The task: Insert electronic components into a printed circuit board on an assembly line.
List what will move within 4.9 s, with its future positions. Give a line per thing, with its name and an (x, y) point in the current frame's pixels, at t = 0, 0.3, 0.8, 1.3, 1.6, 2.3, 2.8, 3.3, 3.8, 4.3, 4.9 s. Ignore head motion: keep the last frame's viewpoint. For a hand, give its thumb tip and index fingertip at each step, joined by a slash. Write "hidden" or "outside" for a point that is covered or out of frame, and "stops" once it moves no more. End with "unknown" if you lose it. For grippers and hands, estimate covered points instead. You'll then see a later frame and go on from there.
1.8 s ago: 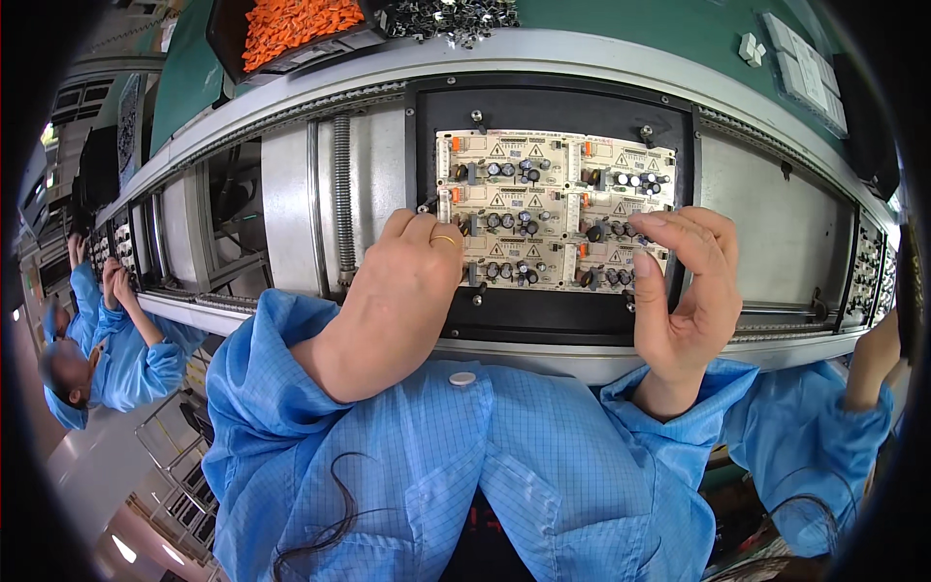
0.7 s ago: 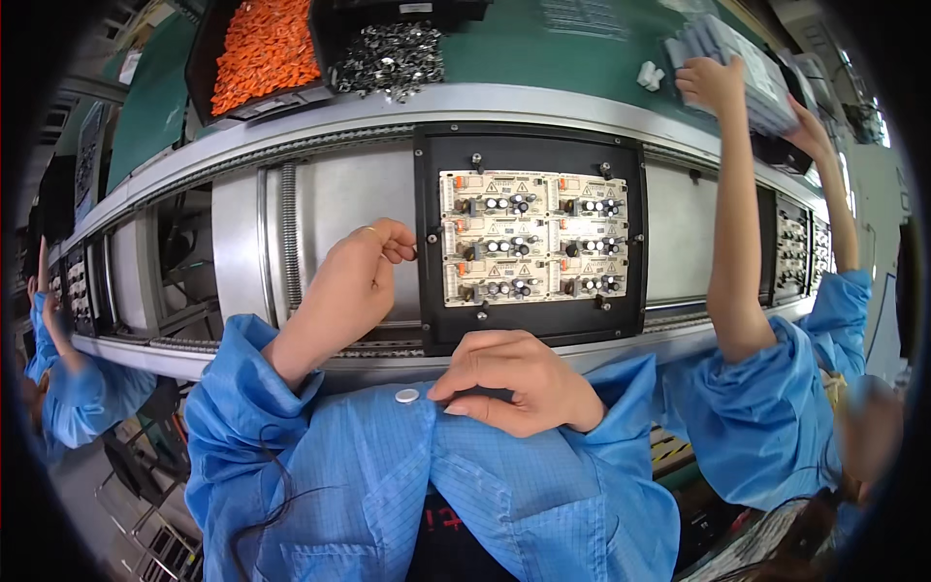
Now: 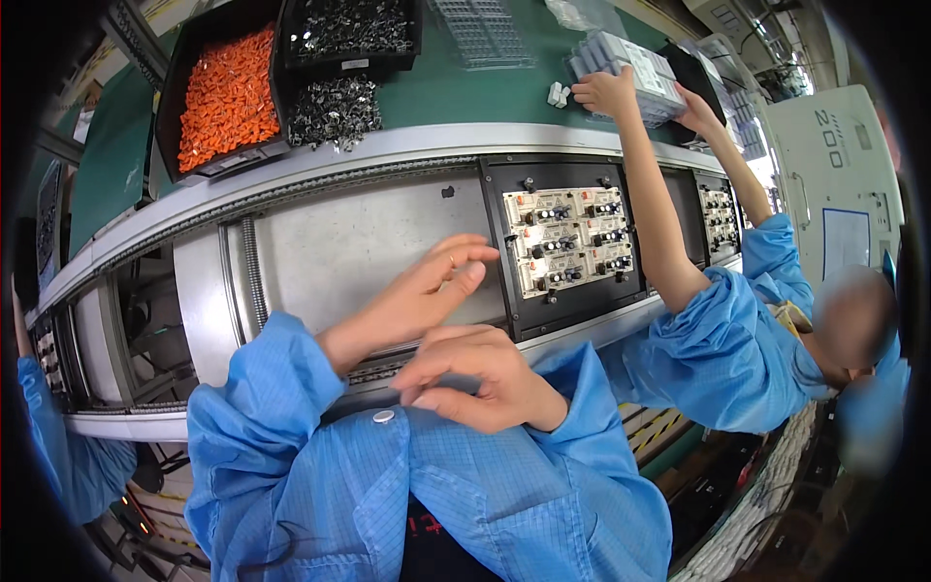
black pallet with circuit board panel: (569, 240) (668, 234) stops
black pallet with circuit board panel: (51, 361) (51, 361) (51, 361) (51, 361) (51, 361) (51, 361) (58, 401) (66, 398) (92, 391) (167, 353) (337, 308)
left hand: (474, 272)/(501, 260) (474, 349)/(526, 369) (219, 347)/(232, 328) (213, 346)/(222, 340) (212, 353)/(223, 345) (232, 428)/(242, 412) (94, 423)/(80, 437) (108, 429)/(95, 439) (144, 437)/(125, 439) (233, 426)/(221, 417) (268, 115)/(261, 118)
right hand: (412, 408)/(398, 388) (262, 544)/(231, 527) (406, 90)/(395, 76) (394, 101)/(386, 86) (395, 99)/(391, 91) (515, 243)/(512, 237) (558, 284)/(563, 270) (529, 283)/(526, 276) (522, 267)/(517, 264) (531, 252)/(524, 245) (506, 251)/(492, 231)

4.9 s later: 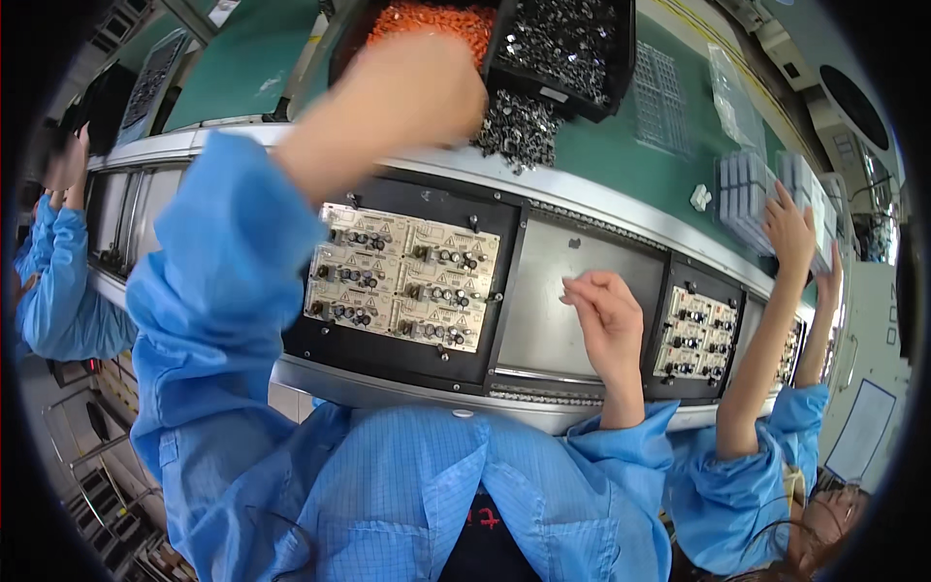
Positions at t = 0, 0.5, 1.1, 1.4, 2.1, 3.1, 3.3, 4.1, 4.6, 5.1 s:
orange capacitor: hidden hidden hidden hidden (415, 205) (447, 221) stops
orange capacitor: hidden hidden hidden (422, 195) (444, 197) (444, 197) (438, 203) (413, 227) (395, 245) (407, 274)
small black component with metal leads: (564, 295) (480, 231) hidden hidden hidden hidden hidden hidden hidden hidden
small black component with metal leads: hidden hidden hidden hidden hidden hidden hidden (521, 228) (499, 264) hidden
left hand: (418, 102)/(410, 100) (408, 25)/(408, 27) (397, 40)/(401, 38) (405, 164)/(412, 161) (413, 210)/(414, 201) (440, 197)/(441, 185) (454, 189)/(452, 180) (438, 196)/(437, 185) (383, 249)/(383, 244) (397, 275)/(399, 265)
right hand: (565, 295)/(561, 275) (496, 243)/(482, 209) (520, 204)/(513, 180) (541, 143)/(539, 126) (548, 142)/(545, 127) (551, 140)/(551, 128) (553, 144)/(552, 134) (529, 228)/(529, 213) (513, 283)/(507, 261) (534, 246)/(528, 225)

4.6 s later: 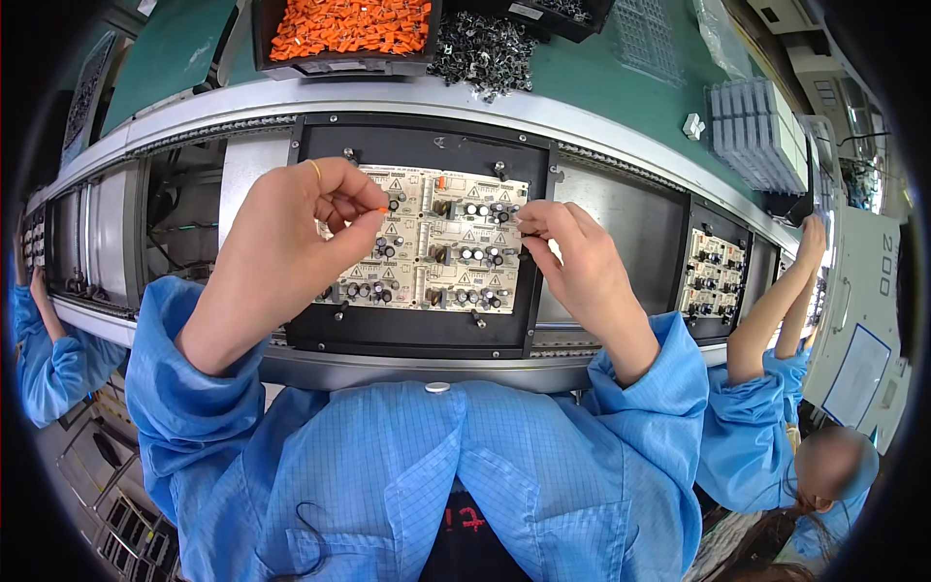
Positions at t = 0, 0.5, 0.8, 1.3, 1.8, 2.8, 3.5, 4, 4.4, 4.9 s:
orange capacitor: (384, 211) (404, 242) (418, 235) (442, 224) (466, 213) (488, 225) stops
small black component with metal leads: hidden hidden hidden (528, 47) (527, 56) (531, 261) hidden hidden hidden hidden
small black component with metal leads: hidden hidden hidden hidden hidden (538, 76) (538, 76) (542, 70) (571, 71) (540, 163)
left hand: (374, 221)/(372, 214) (395, 251)/(395, 238) (419, 253)/(425, 234) (442, 236)/(450, 218) (449, 223)/(450, 206) outside (413, 186)/(408, 178) (456, 280)/(464, 262) (457, 280)/(462, 263) (439, 209)/(433, 197)
right hand: (533, 242)/(525, 217) (556, 196)/(549, 171) (547, 66)/(540, 48) (542, 60)/(533, 35) (541, 64)/(534, 43) (541, 278)/(540, 260) (579, 129)/(576, 102) (551, 74)/(548, 61) (580, 77)/(578, 73) (553, 175)/(546, 158)

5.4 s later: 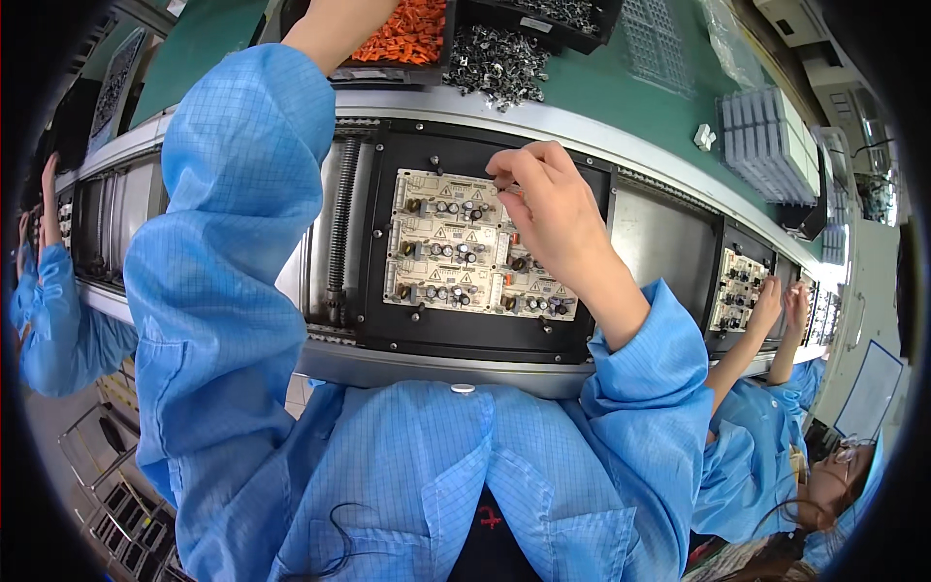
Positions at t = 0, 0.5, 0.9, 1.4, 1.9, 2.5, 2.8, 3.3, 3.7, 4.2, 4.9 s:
orange capacitor: hidden hidden hidden (422, 186) (446, 183) stops
small black component with metal leads: hidden hidden hidden (611, 110) (522, 227) (519, 232) hidden hidden hidden hidden hidden
small black component with metal leads: hidden hidden hidden hidden hidden hidden hidden (547, 60) (589, 102) (564, 265) (534, 268)
left hand: outside (389, 16)/(382, 15) (414, 182)/(418, 170) (430, 184)/(431, 176) outside outside (413, 99)/(416, 87) (453, 230)/(454, 222) (447, 233)/(456, 222) (453, 156)/(445, 150) outside
right hand: (509, 193)/(499, 168) (538, 160)/(530, 133) (557, 89)/(554, 69) (616, 113)/(611, 100) (542, 247)/(533, 225) (532, 242)/(526, 224) (575, 139)/(568, 121) (558, 68)/(555, 55) (606, 114)/(599, 98) (576, 275)/(575, 254) (543, 277)/(539, 258)

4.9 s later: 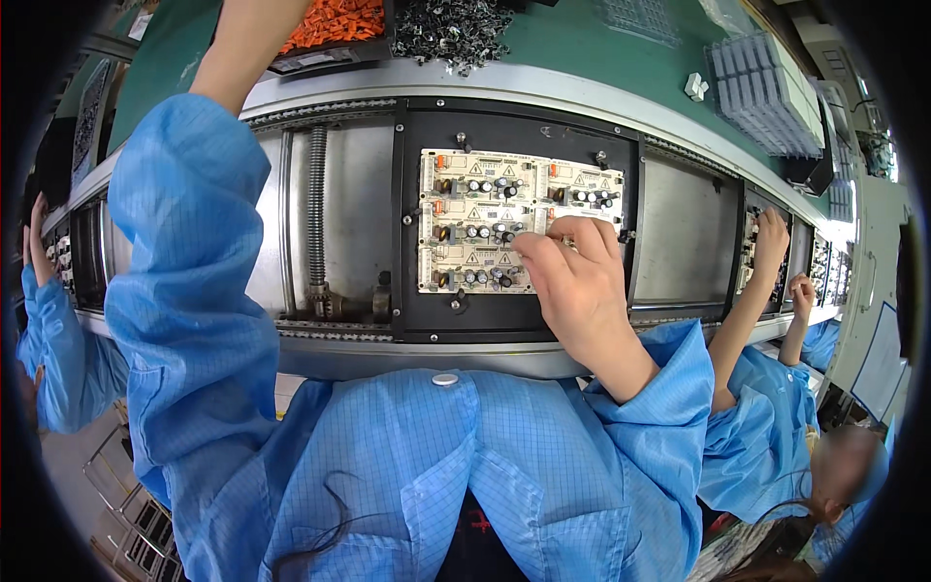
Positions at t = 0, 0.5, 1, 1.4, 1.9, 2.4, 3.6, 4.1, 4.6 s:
black pallet with circuit board panel: (527, 226) (527, 226) (527, 226) (527, 226) (602, 226) (680, 268) stops
orange capacitor: (553, 170) (553, 170) (553, 170) (553, 170) (628, 175) hidden hidden hidden hidden
orange capacitor: (550, 214) (550, 214) (550, 214) (550, 214) (650, 221) hidden hidden hidden hidden
orange capacitor: (532, 266) (532, 266) (532, 266) (532, 266) (625, 253) hidden hidden hidden hidden
orange capacitor: (441, 162) (441, 162) (441, 162) (441, 162) (526, 156) hidden hidden hidden hidden
orange capacitor: (438, 208) (438, 208) (438, 208) (438, 208) (530, 198) hidden hidden hidden hidden
orange capacitor: hidden (435, 261) (452, 252) (457, 246) (540, 243) hidden hidden hidden hidden
small black component with metal leads: hidden hidden hidden hidden hidden hidden (505, 44) (474, 66) (519, 100)
left hand: outside (429, 270)/(433, 250) (450, 268)/(452, 254) (383, 215)/(394, 188) (439, 208)/(481, 191) (514, 364)/(565, 345) (170, 577)/(188, 567) unknown
right hand: (532, 263)/(523, 244) (630, 236)/(644, 219) (637, 240)/(647, 224) (640, 247)/(649, 229) (428, 351)/(418, 332) (492, 323)/(491, 304) (505, 55)/(504, 34) (483, 71)/(477, 61) (526, 106)/(523, 89)

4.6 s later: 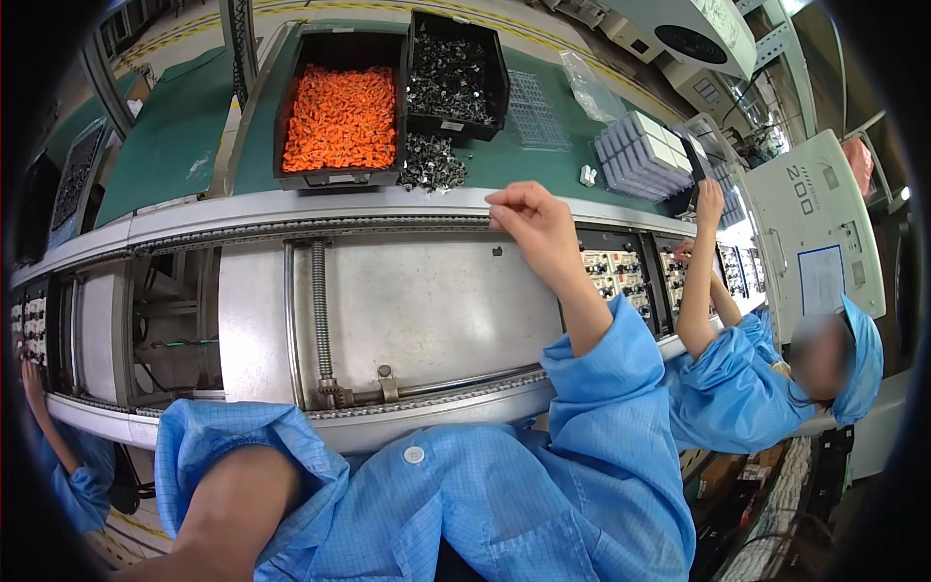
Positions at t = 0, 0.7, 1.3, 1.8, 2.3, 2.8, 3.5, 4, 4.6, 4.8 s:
black pallet with circuit board panel: hidden hidden hidden hidden hidden hidden (43, 369) (55, 373) (110, 381) (156, 372)
small black component with metal leads: (490, 205) hidden hidden (556, 307) (555, 316) (553, 324) (555, 307) (556, 296) stops
right hand: (497, 208)/(492, 198) (527, 233)/(523, 218) (544, 244)/(532, 228) (568, 312)/(565, 304) (548, 303)/(542, 295) (557, 321)/(556, 310) (567, 293)/(560, 285) (564, 295)/(557, 281) (565, 303)/(560, 296) (559, 295)/(554, 284)

